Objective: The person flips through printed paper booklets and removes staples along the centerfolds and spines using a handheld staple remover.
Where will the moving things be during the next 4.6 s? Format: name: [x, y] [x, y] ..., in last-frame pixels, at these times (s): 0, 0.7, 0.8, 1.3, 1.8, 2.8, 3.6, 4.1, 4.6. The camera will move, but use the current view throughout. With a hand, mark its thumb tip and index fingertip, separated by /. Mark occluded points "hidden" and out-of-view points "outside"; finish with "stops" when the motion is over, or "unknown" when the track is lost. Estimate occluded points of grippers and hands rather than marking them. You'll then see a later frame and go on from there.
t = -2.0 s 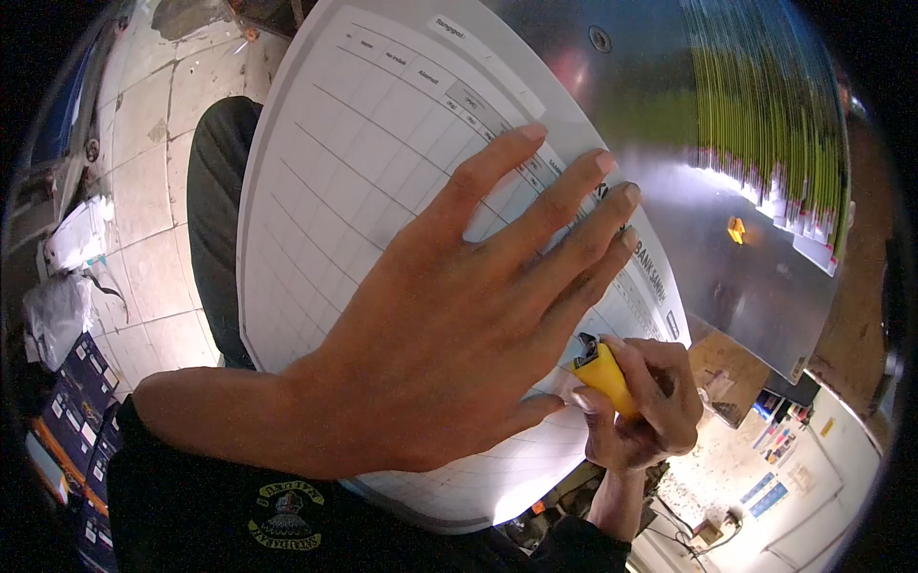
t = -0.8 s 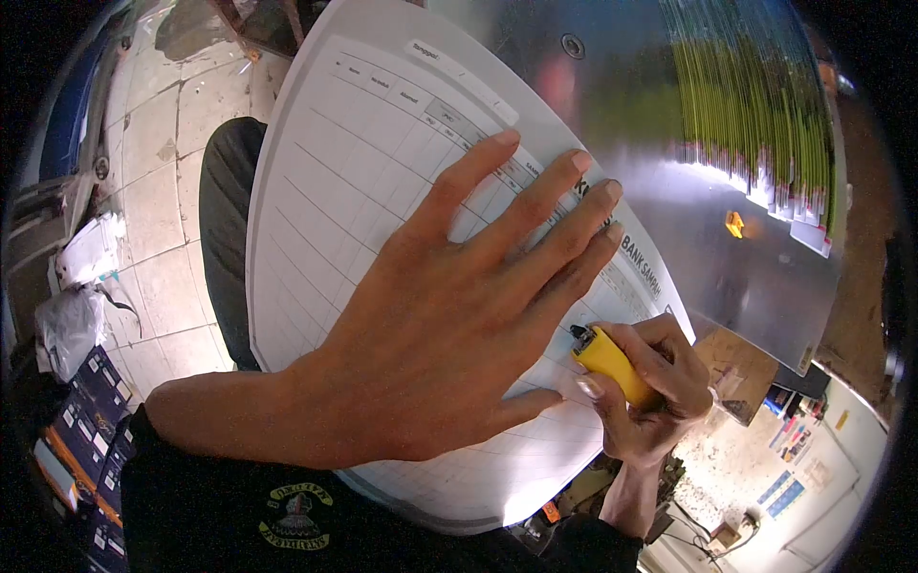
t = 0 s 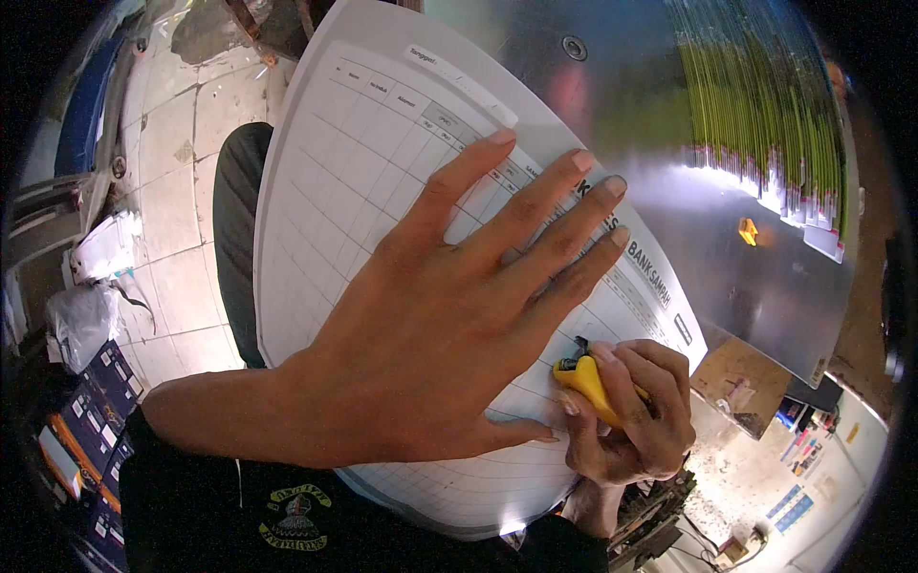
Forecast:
printed booklet with green and blue cover: [462, 286] [469, 300] [470, 301] [477, 329] [581, 341] [498, 291] [467, 283] stops
yellow stapler with staple remover: [592, 387] [588, 389] [588, 390] [701, 407] [691, 454] [576, 441] [566, 436] [558, 438] [586, 421]
left hand: [556, 419]/[611, 252] [559, 418]/[609, 251] [557, 418]/[611, 250] [544, 442]/[630, 255] [578, 326]/[679, 165] [502, 445]/[557, 354] [500, 472]/[553, 355] stops
right hand: [553, 387]/[597, 352] [543, 396]/[584, 364] [545, 395]/[585, 364] [714, 446]/[690, 349] [666, 449]/[697, 414] [554, 438]/[578, 411] [560, 438]/[568, 404] [555, 428]/[563, 405] [556, 423]/[575, 374]

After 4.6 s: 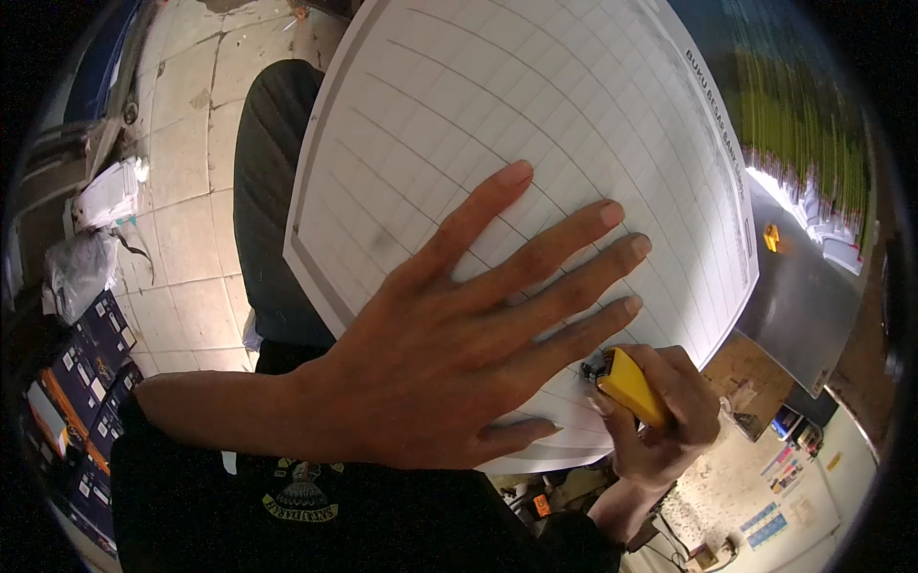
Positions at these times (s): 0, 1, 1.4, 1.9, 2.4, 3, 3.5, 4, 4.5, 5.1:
printed booklet with green and blue cover: [534, 229] [535, 229] [527, 230] [532, 234] [526, 232] [531, 241] [560, 253] [770, 463] hidden [610, 349]
yellow stapler with staple remover: [633, 388] [622, 406] [611, 407] [601, 406] [604, 417] [590, 418] [721, 421] [726, 443] [706, 456] [725, 440]
left hand: [546, 442]/[620, 318] [538, 436]/[622, 313] [548, 443]/[622, 313] [556, 437]/[616, 309] [563, 450]/[616, 312] [572, 465]/[616, 312] [502, 503]/[595, 379] outside unknown
right hand: [600, 389]/[629, 340] [611, 402]/[634, 369] [596, 402]/[625, 370] [588, 403]/[612, 374] [558, 430]/[599, 379] [546, 433]/[581, 404] [753, 437]/[748, 376] [741, 441]/[747, 419] [719, 455]/[723, 436] [714, 424]/[752, 411]

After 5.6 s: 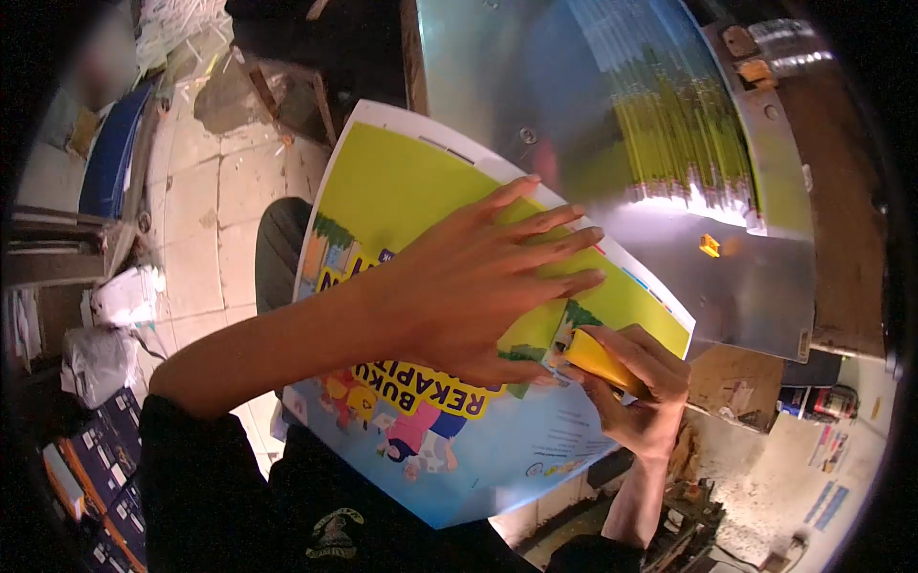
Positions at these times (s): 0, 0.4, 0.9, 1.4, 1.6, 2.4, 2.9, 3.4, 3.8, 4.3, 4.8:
printed booklet with green and blue cover: [488, 322] [469, 307] [475, 312] [489, 325] [495, 331] [521, 355] [533, 377] [555, 383] [535, 367] [544, 345] [509, 309]
yellow stapler with staple remover: [604, 362] [597, 360] [601, 354] [584, 363] [602, 346] [660, 325] [644, 317] [636, 314] [645, 313] [705, 326] [562, 442]
right hand: [581, 374]/[588, 328] [583, 370]/[584, 327] [572, 367]/[583, 321] [574, 376]/[578, 336] [574, 355]/[587, 319] [670, 311]/[650, 277] [639, 301]/[623, 277] [625, 302]/[617, 278] [640, 303]/[631, 281] [692, 315]/[699, 280] [548, 452]/[551, 414]

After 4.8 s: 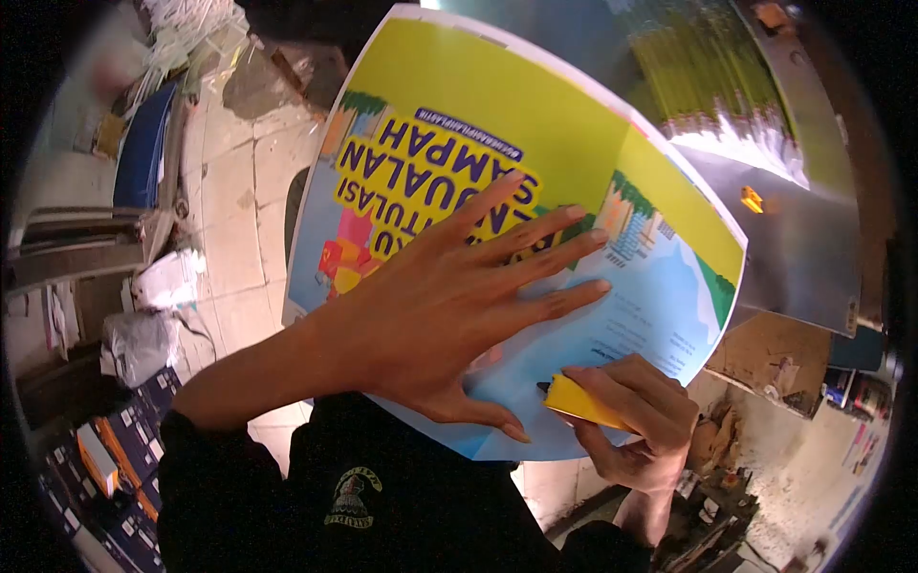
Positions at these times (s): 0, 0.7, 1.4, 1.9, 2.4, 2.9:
printed booklet with green and blue cover: [524, 244] [466, 260] [461, 264] [490, 255] [478, 258] [514, 269]
yellow stapler with staple remover: [588, 403] [580, 401] [556, 405] [580, 400] [568, 402] [556, 399]
left hand: [529, 432]/[595, 288] [525, 416]/[580, 288] [523, 411]/[576, 287] [517, 426]/[586, 288] [516, 420]/[579, 289] [517, 426]/[591, 287]
right hand: [574, 414]/[575, 366] [569, 412]/[566, 361] [552, 404]/[550, 372] [553, 409]/[561, 361] [558, 407]/[556, 364] [548, 404]/[546, 372]

